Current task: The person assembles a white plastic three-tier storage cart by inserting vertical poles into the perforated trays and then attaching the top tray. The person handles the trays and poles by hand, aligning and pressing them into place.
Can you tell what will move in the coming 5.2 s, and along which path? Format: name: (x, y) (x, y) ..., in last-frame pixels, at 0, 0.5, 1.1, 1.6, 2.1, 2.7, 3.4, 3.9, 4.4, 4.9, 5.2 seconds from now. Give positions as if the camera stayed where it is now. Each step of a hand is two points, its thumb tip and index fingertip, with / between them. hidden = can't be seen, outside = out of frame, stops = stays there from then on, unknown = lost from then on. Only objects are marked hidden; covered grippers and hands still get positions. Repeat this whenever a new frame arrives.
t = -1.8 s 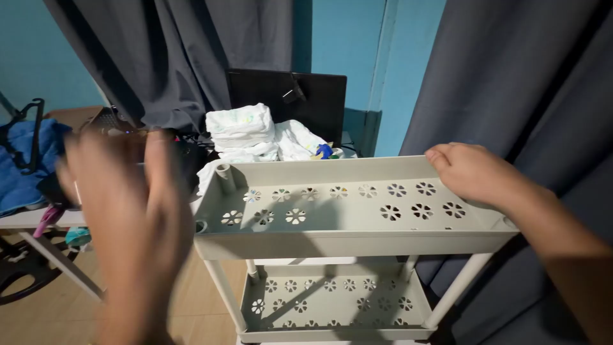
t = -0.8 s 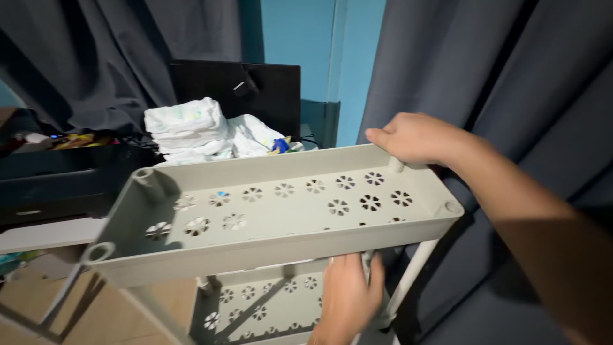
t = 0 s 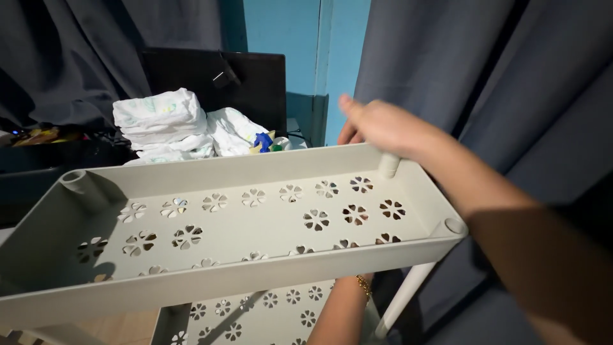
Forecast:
white two-tier plastic cart: (239, 259) (246, 174) (241, 247) hidden hidden hidden hidden hidden hidden hidden hidden
left hand: (384, 219)/(381, 214) (379, 194)/(379, 180) (140, 241)/(136, 223) unknown
right hand: (341, 98)/(345, 143) (398, 160)/(386, 159) (391, 193)/(372, 195) (299, 230)/(290, 216) unknown

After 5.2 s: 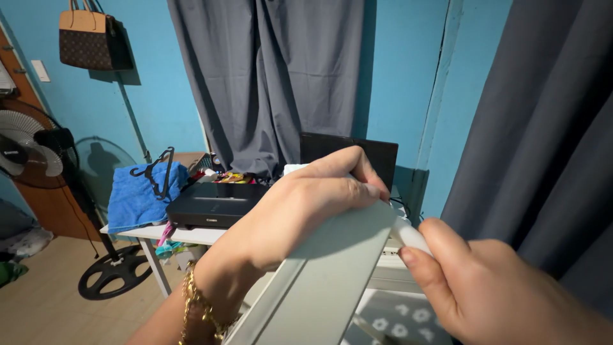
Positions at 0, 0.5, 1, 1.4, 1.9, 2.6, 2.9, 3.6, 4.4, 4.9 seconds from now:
white two-tier plastic cart: (326, 278) (326, 232) (356, 212) (375, 215) (306, 235) (365, 254) (378, 264) (384, 266) (374, 263) (382, 263)
left hand: (355, 200)/(372, 212) (297, 125)/(327, 186) (333, 149)/(314, 202) (349, 133)/(333, 193) (439, 151)/(395, 179) (252, 233)/(248, 234) (287, 238)/(289, 228) (298, 214)/(295, 213) (327, 211)/(316, 200) (282, 193)/(289, 197)
right hand: (415, 262)/(433, 271) (438, 188)/(450, 216) (420, 305)/(406, 264) (417, 298)/(408, 279) (424, 223)/(415, 243) (490, 236)/(468, 238) (493, 262)/(477, 265) (511, 246)/(496, 246) (442, 229)/(454, 215) (441, 208)/(446, 202)

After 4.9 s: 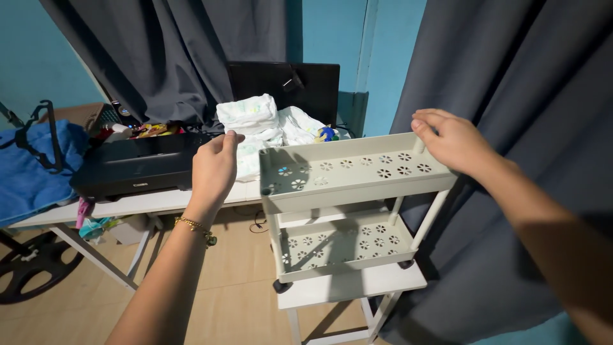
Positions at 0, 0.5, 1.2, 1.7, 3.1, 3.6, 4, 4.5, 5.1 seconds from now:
white two-tier plastic cart: (352, 192) (371, 183) stops
white perforated tray: (345, 206) (345, 206) (345, 206) (345, 206) (318, 172) (319, 148) (323, 144) (329, 182) (329, 197)
white plastic pole: hidden hidden hidden hidden (314, 157) (313, 150) (320, 144) (319, 123) (317, 120)
left hand: (232, 133)/(240, 138) (223, 209)/(237, 213) (227, 189)/(239, 194) (237, 171)/(242, 177) (265, 190)/(262, 198) (261, 158)/(258, 169) (261, 152)/(260, 164) (270, 189)/(268, 196) (274, 201)/(271, 208)
right hand: (416, 122)/(416, 116) (366, 236)/(371, 238) (358, 149)/(351, 143) (329, 123)/(334, 118) (326, 144)/(330, 146) (324, 136)/(314, 134) (324, 141)/(322, 139) (327, 124)/(323, 122) (321, 121)/(321, 119)

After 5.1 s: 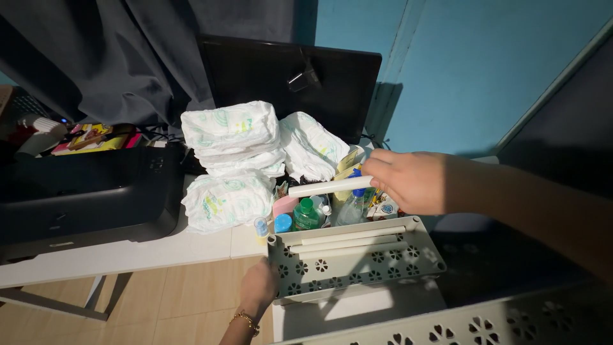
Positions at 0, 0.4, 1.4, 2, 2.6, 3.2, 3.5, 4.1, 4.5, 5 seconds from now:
white two-tier plastic cart: (469, 328) (469, 328) (469, 328) (469, 328) (469, 328) outside outside outside outside outside
white plastic pole: (362, 183) (369, 184) (525, 190) hidden (258, 225) (218, 226) (220, 227) (217, 242) (202, 243) hidden
left hand: (274, 262)/(269, 269) (278, 259)/(266, 261) outside/(258, 314) outside outside/(202, 309) outside/(269, 309) outside/(269, 313) outside/(271, 314) outside/(271, 313) outside/(296, 313)
right hand: (374, 188)/(369, 179) (379, 189)/(375, 180) (516, 252)/(451, 228) unknown

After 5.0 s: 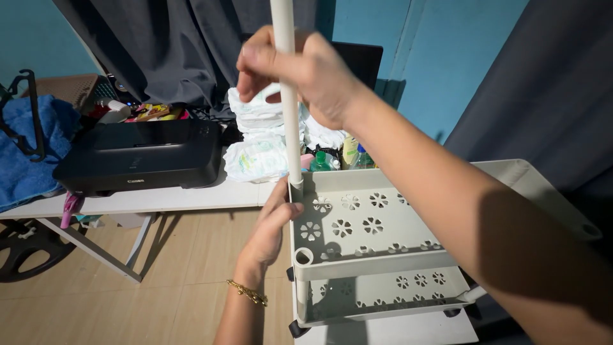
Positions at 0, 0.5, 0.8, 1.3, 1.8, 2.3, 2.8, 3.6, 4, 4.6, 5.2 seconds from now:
white plastic pole: (287, 77) (280, 83) (279, 82) (280, 82) (281, 85) (288, 89) (282, 87) (281, 91) (286, 94) (291, 91) (290, 102)
left hand: (295, 207)/(309, 160) (292, 205)/(302, 158) (292, 203)/(299, 159) (291, 208)/(299, 158) (293, 206)/(302, 164) (296, 204)/(306, 180) (295, 206)/(304, 165) (293, 205)/(298, 163) (295, 206)/(305, 172) (294, 206)/(306, 185) (295, 198)/(306, 162)
right hand: (250, 56)/(250, 67) (253, 36)/(275, 68) (249, 36)/(274, 68) (255, 51)/(265, 76) (250, 46)/(290, 85) (255, 42)/(289, 90) (252, 52)/(303, 93) (245, 69)/(277, 100) (253, 73)/(305, 95) (257, 68)/(278, 107) (256, 64)/(286, 89)

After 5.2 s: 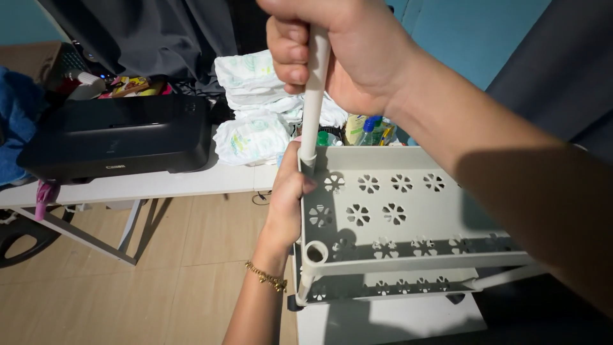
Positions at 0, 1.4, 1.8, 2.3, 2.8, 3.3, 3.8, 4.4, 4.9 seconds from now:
white two-tier plastic cart: (421, 244) (426, 247) (424, 244) (425, 240) (438, 229) (438, 229) hidden hidden hidden
white plastic pole: (318, 53) (320, 43) (325, 33) (330, 39) (331, 26) (331, 26) hidden hidden hidden
left hand: (308, 182)/(318, 138) (311, 178)/(323, 148) (309, 184)/(321, 140) (300, 171)/(315, 152) (281, 107)/(311, 112) (276, 122)/(293, 134) (327, 174)/(329, 171) (324, 187)/(331, 179) (320, 182)/(323, 176)
right hand: outside/(304, 39) (277, 1)/(318, 56) (269, 17)/(310, 61) (345, 17)/(327, 39) (442, 19)/(404, 51) (388, 124)/(386, 129) (364, 170)/(359, 165) (369, 175)/(360, 171) (367, 163)/(360, 161)

